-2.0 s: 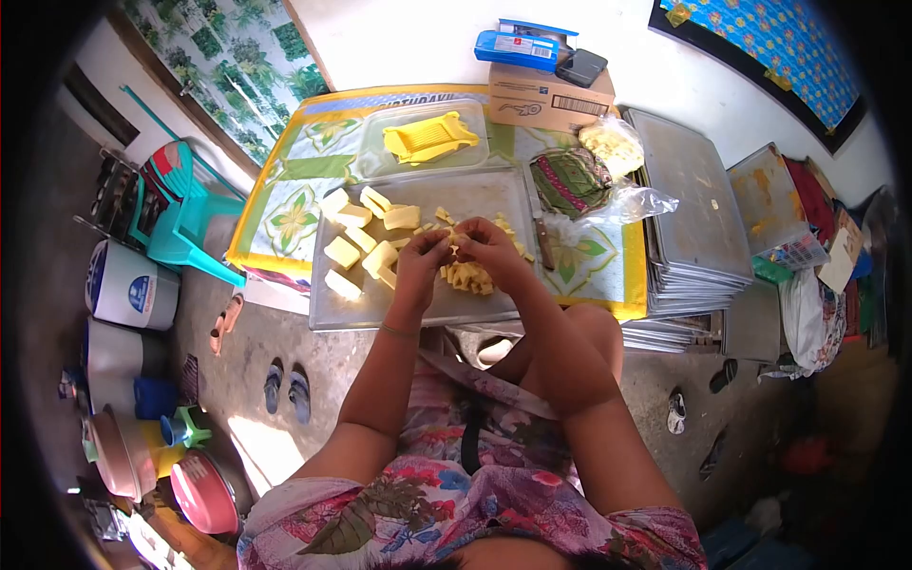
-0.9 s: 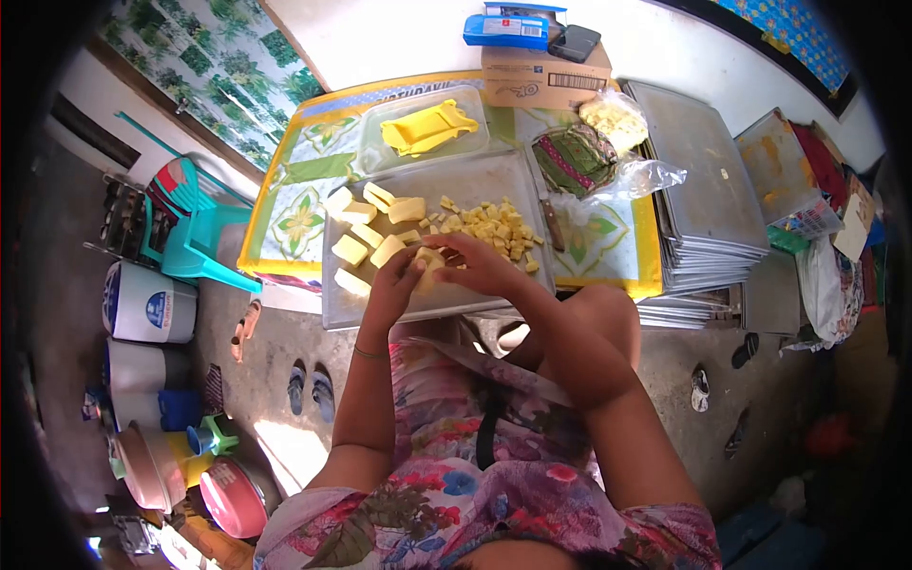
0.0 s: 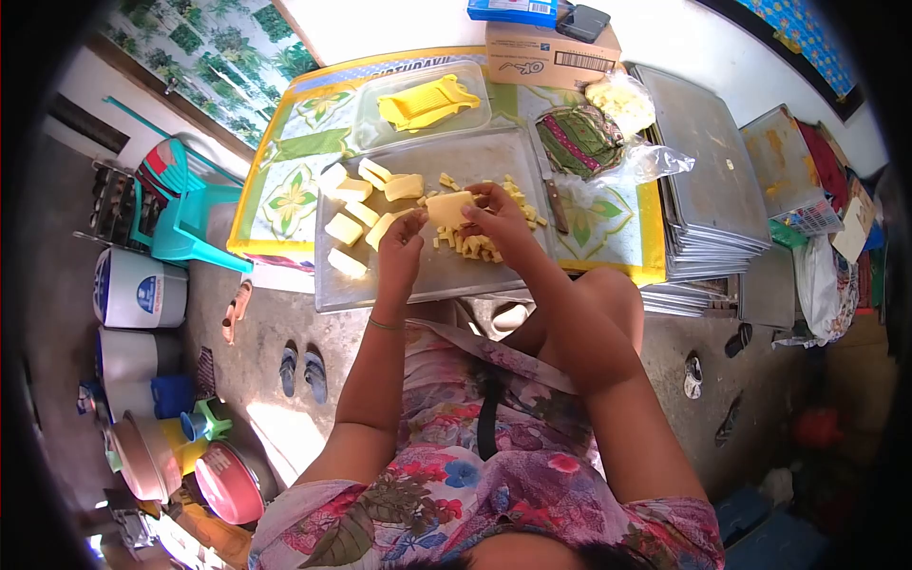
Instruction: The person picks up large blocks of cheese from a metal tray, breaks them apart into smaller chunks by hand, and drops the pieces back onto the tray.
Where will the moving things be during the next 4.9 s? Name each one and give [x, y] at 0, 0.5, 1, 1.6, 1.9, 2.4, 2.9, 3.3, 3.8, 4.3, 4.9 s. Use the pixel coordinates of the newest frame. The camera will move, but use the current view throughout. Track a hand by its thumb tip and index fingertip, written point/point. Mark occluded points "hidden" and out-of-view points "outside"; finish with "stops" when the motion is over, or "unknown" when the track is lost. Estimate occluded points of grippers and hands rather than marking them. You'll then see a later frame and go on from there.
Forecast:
yellow cheese block: [450, 209] [449, 212] [448, 217] [450, 227] [454, 227] [450, 225] [448, 229] [449, 223] [455, 223] [458, 222] [453, 236]
left hand: [423, 226]/[421, 212] [430, 214]/[433, 205] [423, 214]/[429, 201] [433, 224]/[433, 208] [430, 226]/[430, 210] [434, 230]/[420, 214] [437, 225]/[445, 214] [437, 222]/[440, 212] [442, 225]/[444, 217] [450, 238]/[448, 216] [435, 225]/[447, 227]
right hand: [464, 208]/[466, 192] [464, 214]/[463, 196] [463, 215]/[460, 198] [462, 221]/[455, 209] [463, 217]/[453, 204] [456, 223]/[452, 207] [458, 223]/[449, 207] [453, 236]/[448, 209] [453, 238]/[450, 213] [460, 232]/[454, 210] [456, 242]/[448, 220]

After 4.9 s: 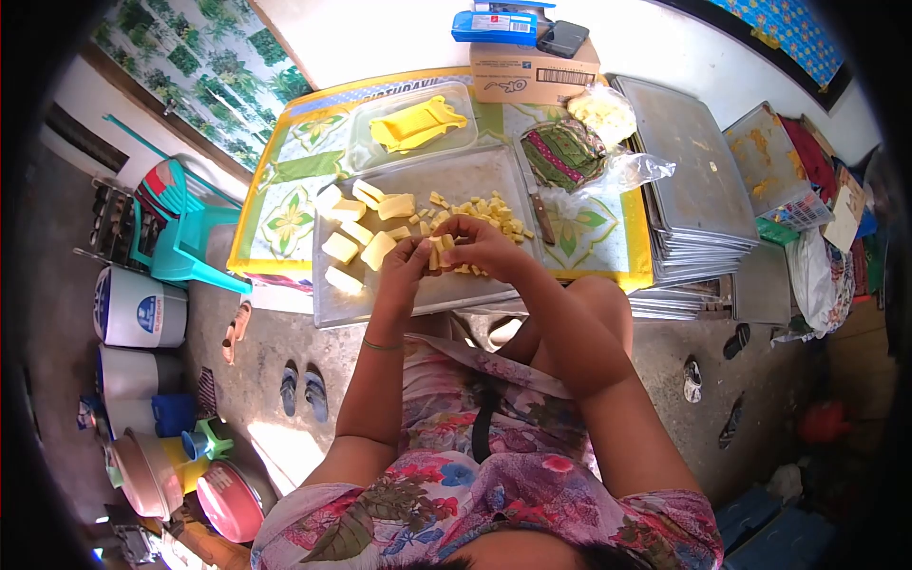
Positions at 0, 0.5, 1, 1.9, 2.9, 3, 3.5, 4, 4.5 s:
right hand: [445, 255]/[437, 235] [440, 248]/[434, 230] [439, 253]/[441, 231] [453, 235]/[441, 227] [449, 237]/[446, 233] [451, 232]/[446, 230] [447, 240]/[445, 230] stops

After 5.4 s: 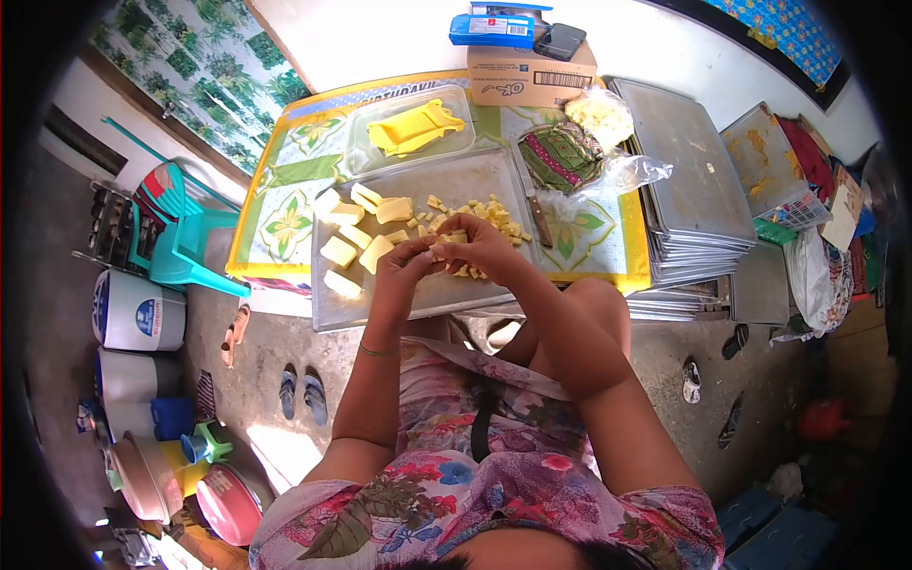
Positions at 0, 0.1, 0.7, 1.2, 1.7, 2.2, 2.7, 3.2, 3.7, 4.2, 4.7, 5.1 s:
yellow cheese chunk: hidden hidden hidden hidden [402, 264] [434, 300] [457, 397] [454, 407] [446, 409] [446, 386] [425, 393] [427, 409]
left hand: [428, 253]/[435, 241] [430, 253]/[436, 241] [415, 254]/[426, 239] [421, 234]/[425, 210] [412, 273]/[392, 255] [425, 306]/[430, 291] [451, 403]/[463, 382] [451, 407]/[459, 389] [444, 407]/[449, 391] [442, 399]/[439, 369] [419, 407]/[418, 375] [417, 414]/[424, 382]
right hand: [439, 246]/[439, 235] [440, 246]/[439, 235] [450, 239]/[444, 228] [447, 223]/[441, 196] [461, 296]/[455, 268] [498, 366]/[502, 336] [465, 399]/[467, 372] [459, 414]/[461, 394] [456, 412]/[451, 393] [455, 393]/[455, 368] [437, 401]/[435, 376] [444, 416]/[435, 389]

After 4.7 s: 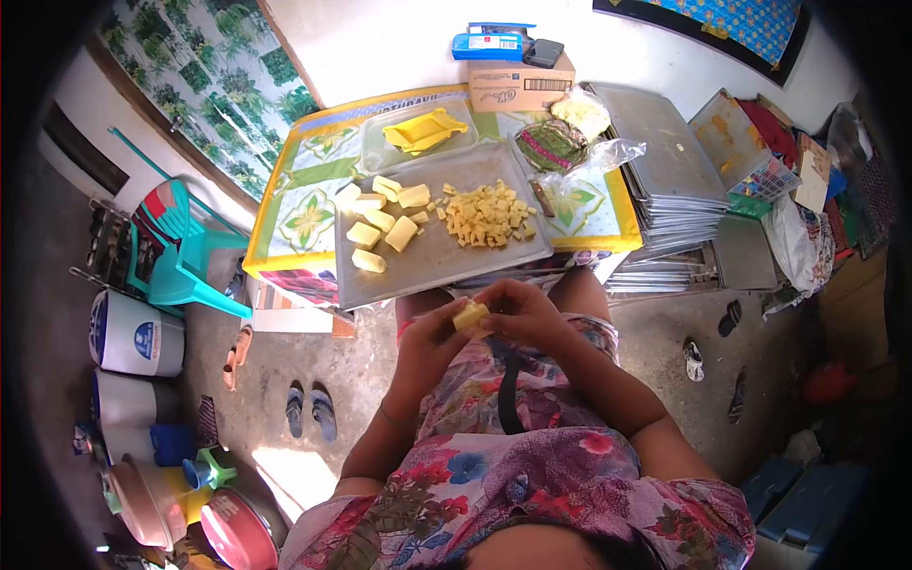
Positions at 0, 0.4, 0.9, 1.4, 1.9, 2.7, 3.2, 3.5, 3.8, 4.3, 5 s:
yellow cheese chunk: [472, 318] [476, 329] [473, 320] [472, 319] [476, 321] [476, 325] [481, 326] [478, 319] [475, 316] [477, 314] [488, 297]
left hand: [467, 331]/[464, 302] [466, 336]/[470, 307] [463, 323]/[468, 298] [480, 326]/[475, 304] [480, 324]/[479, 306] [477, 325]/[477, 314] [468, 316]/[474, 310] [466, 314]/[470, 305] [481, 328]/[474, 301] [478, 323]/[474, 301] [477, 311]/[471, 282]
right hand: [484, 322]/[479, 302] [494, 327]/[483, 306] [494, 332]/[481, 298] [489, 328]/[484, 304] [492, 319]/[487, 305] [494, 324]/[485, 310] [503, 314]/[486, 303] [494, 335]/[480, 300] [495, 334]/[482, 298] [496, 324]/[483, 297] [490, 309]/[489, 286]

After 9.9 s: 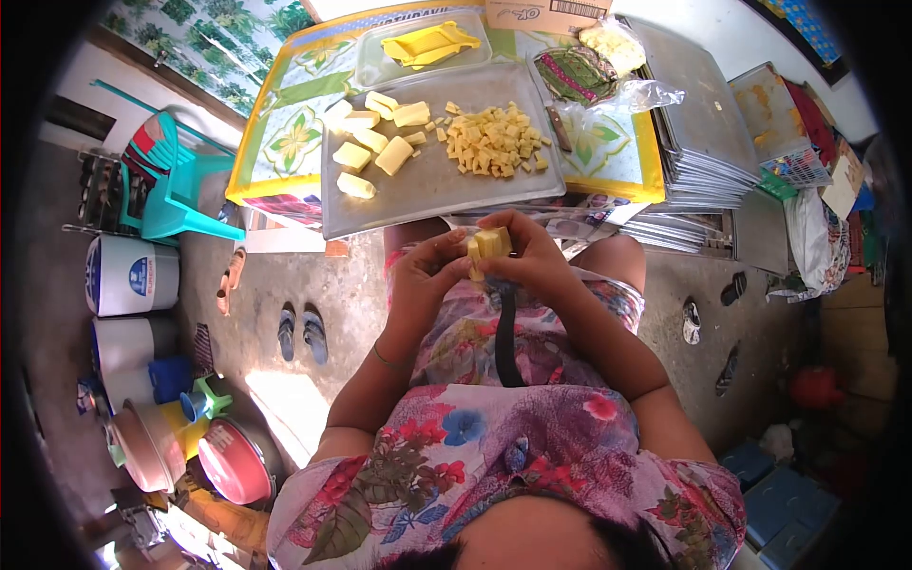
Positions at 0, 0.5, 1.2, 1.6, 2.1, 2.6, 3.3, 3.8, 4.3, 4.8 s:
left hand: [466, 264]/[462, 234] [476, 272]/[469, 234] [466, 257]/[469, 241] [459, 247]/[470, 235] [477, 255]/[476, 231] [471, 248]/[466, 222] [478, 251]/[468, 223] [480, 252]/[470, 224] [471, 245]/[467, 220] [473, 246]/[468, 224]
right hand: [482, 266]/[483, 227] [488, 262]/[487, 221] [486, 268]/[484, 229] [486, 259]/[485, 225] [489, 248]/[490, 226] [492, 247]/[489, 224] [491, 256]/[487, 218] [494, 249]/[494, 219] [496, 245]/[494, 220] [485, 260]/[489, 229]

